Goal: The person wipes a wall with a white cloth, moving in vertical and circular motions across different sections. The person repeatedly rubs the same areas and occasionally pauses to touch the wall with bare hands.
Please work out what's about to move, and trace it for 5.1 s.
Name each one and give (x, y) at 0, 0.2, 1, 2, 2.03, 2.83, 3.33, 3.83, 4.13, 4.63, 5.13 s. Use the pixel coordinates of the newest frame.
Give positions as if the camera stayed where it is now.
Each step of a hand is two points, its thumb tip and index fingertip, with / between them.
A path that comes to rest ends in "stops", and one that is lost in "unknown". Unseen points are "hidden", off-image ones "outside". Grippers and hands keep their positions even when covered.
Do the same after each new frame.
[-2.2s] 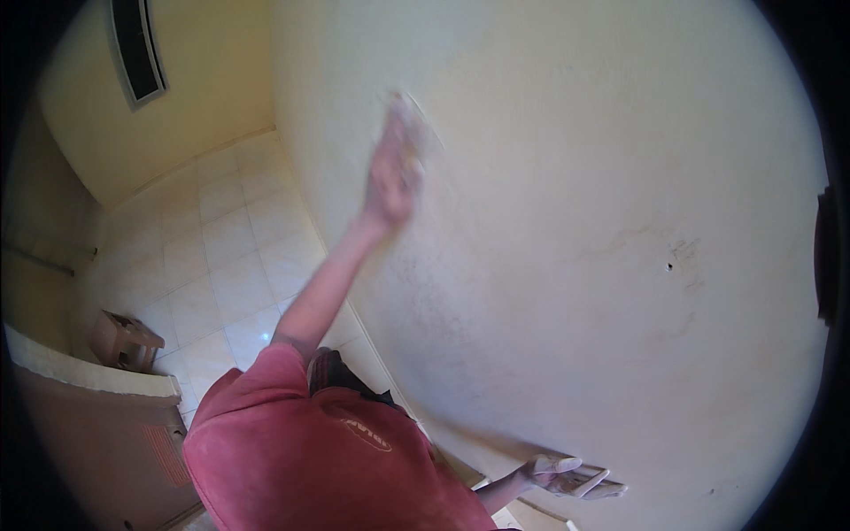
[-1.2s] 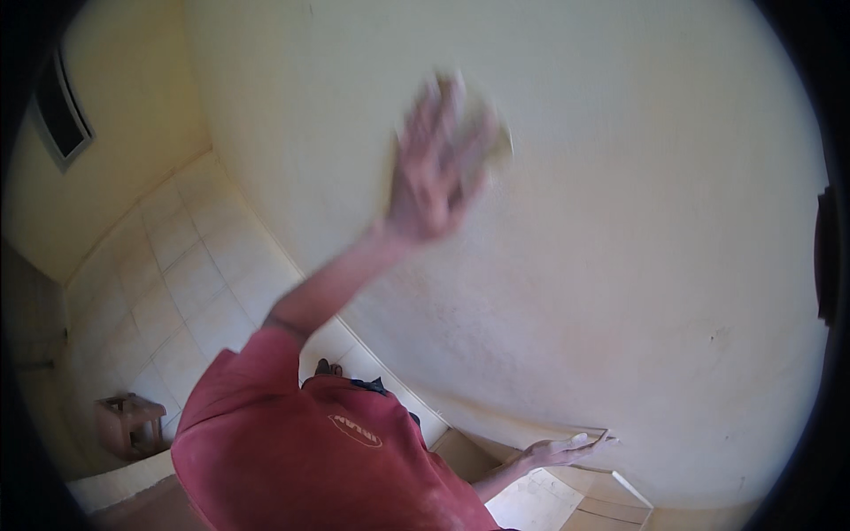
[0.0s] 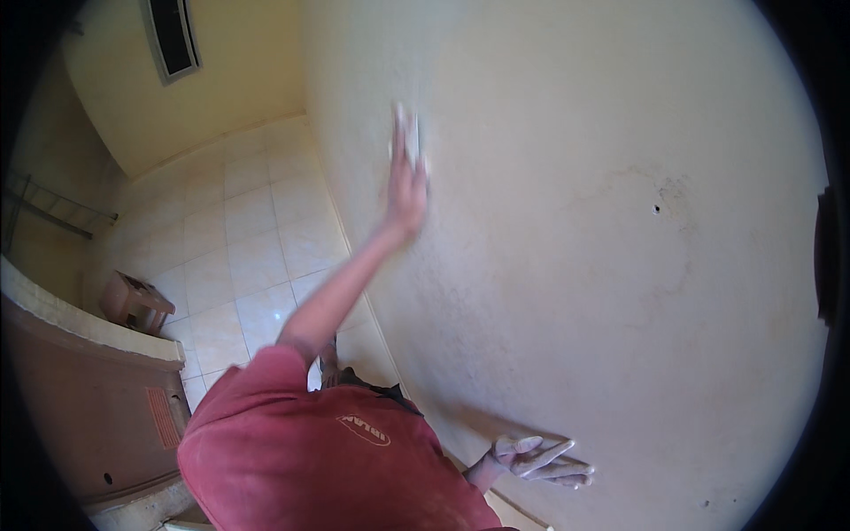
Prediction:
white folded cloth: (410, 138) (414, 165) (426, 268) (459, 181) (446, 151) (457, 188) (427, 188) (381, 119) (357, 121) (278, 197) (264, 173)

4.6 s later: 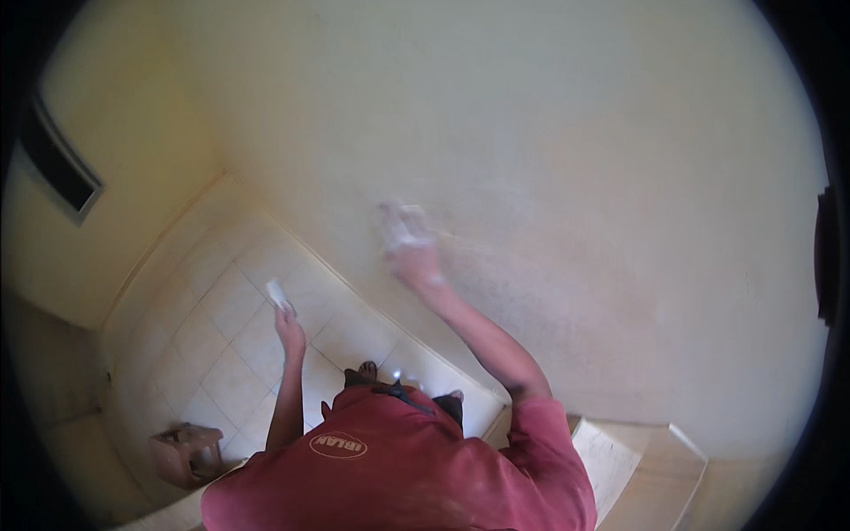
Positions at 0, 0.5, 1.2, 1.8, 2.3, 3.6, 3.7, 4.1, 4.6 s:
white folded cloth: (278, 295) (248, 279) (267, 252) (378, 222) (328, 175) (403, 261) (346, 220) (321, 200) (255, 138)
left hand: (286, 303)/(285, 298) (251, 287)/(252, 281) (270, 263)/(267, 252) (410, 232)/(370, 209) (341, 180)/(312, 157) (416, 276)/(386, 248) (362, 227)/(332, 204) (341, 202)/(313, 186) (273, 146)/(255, 136)
right hand: (386, 248)/(387, 212) (554, 193)/(594, 175) (369, 261)/(358, 227) (524, 234)/(539, 193) (531, 250)/(532, 205) (542, 235)/(575, 194) stops

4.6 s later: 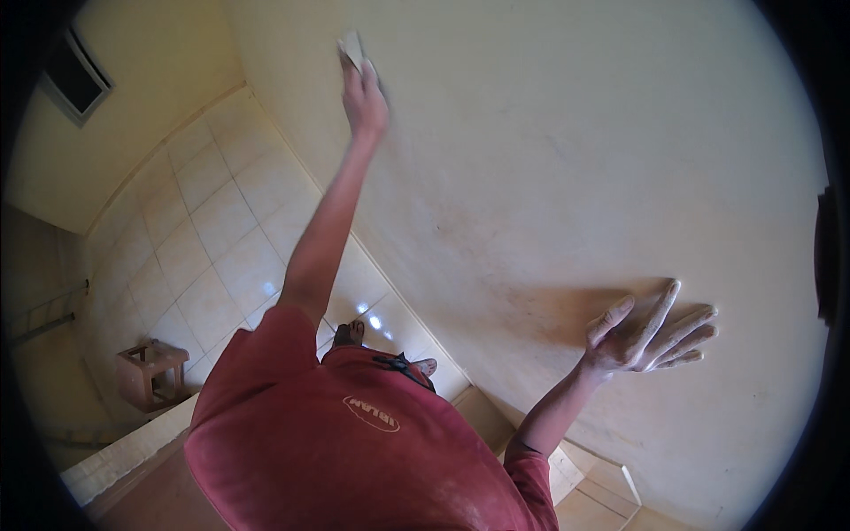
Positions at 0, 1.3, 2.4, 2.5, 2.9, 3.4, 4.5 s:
white folded cloth: (353, 53) (429, 131) outside (447, 99) outside (501, 232) (757, 138)
left hand: (373, 70)/(353, 51) (446, 159)/(431, 115) (420, 19)/outside (468, 132)/(466, 84) (537, 34)/outside (509, 263)/(525, 230) (724, 182)/(780, 156)
right hand: (637, 299)/(675, 280) (625, 289)/(657, 263) (635, 295)/(663, 264) (634, 296)/(662, 265) stops

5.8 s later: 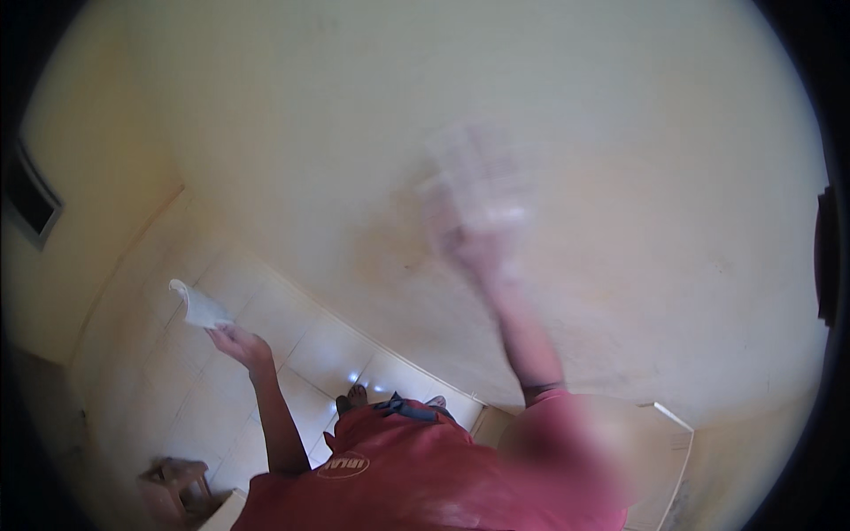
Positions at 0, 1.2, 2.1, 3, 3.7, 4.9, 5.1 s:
white folded cloth: (199, 307) outside (507, 141) (486, 255) (494, 283) (548, 190) (770, 207)
left hand: (220, 323)/(208, 310) (568, 17)/outside (521, 202)/(554, 155) (494, 282)/(510, 251) (483, 301)/(510, 287) (324, 196)/(308, 166) (300, 224)/(283, 193)
right hand: (438, 195)/(442, 163) (532, 314)/(550, 291) (533, 294)/(560, 271) (533, 292)/(558, 268) (523, 313)/(544, 288) (504, 214)/(515, 164) (730, 195)/(765, 164)

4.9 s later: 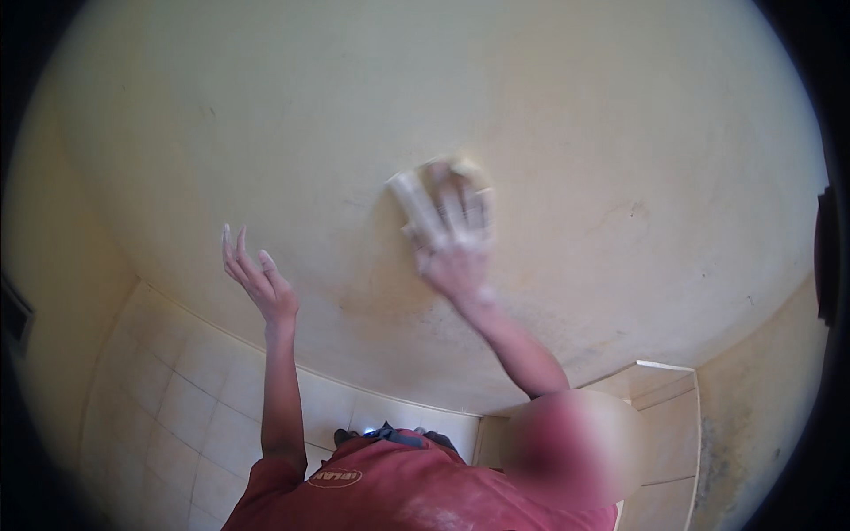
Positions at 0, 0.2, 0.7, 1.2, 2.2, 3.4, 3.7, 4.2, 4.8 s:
white folded cloth: (441, 196) (655, 135) (461, 210) (386, 226) (579, 200) (430, 275) (666, 238) (492, 281) (403, 314)
left hand: (262, 251)/(243, 228) (248, 280)/(228, 256) (235, 255)/(214, 226) (213, 228)/(178, 194) (241, 233)/(222, 216) (234, 243)/(239, 224) (231, 243)/(235, 224) (232, 248)/(232, 227) (250, 259)/(240, 235)
right hand: (410, 229)/(406, 183) (609, 142)/(636, 99) (429, 230)/(436, 189) (347, 225)/(371, 189) (556, 197)/(608, 179) (396, 274)/(432, 252) (640, 234)/(676, 234) (463, 277)/(502, 267) (382, 312)/(403, 295)

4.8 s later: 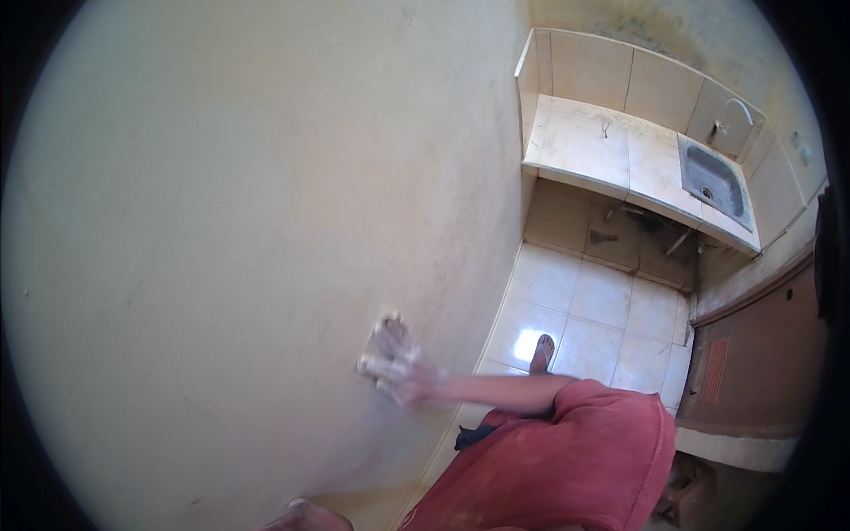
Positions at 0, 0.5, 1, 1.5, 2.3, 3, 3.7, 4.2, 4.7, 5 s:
white folded cloth: (382, 348) (422, 205) (487, 148) (406, 281) (420, 211) (422, 227) (407, 244) (398, 318) (424, 179) (368, 433)
left hand: (303, 492)/(275, 499) (300, 497)/(272, 510) (290, 491)/(263, 510) (279, 498)/(255, 524) (278, 482)/(250, 513) (269, 499)/(246, 525) (273, 514)/outside outside outside outside
right hand: (376, 371)/(358, 347) (415, 211)/(435, 174) (470, 150)/(482, 134) (395, 296)/(408, 251) (407, 224)/(424, 184) (408, 249)/(414, 208) (395, 253)/(410, 208) (384, 333)/(400, 292) (401, 217)/(421, 179) (356, 441)/(366, 412)

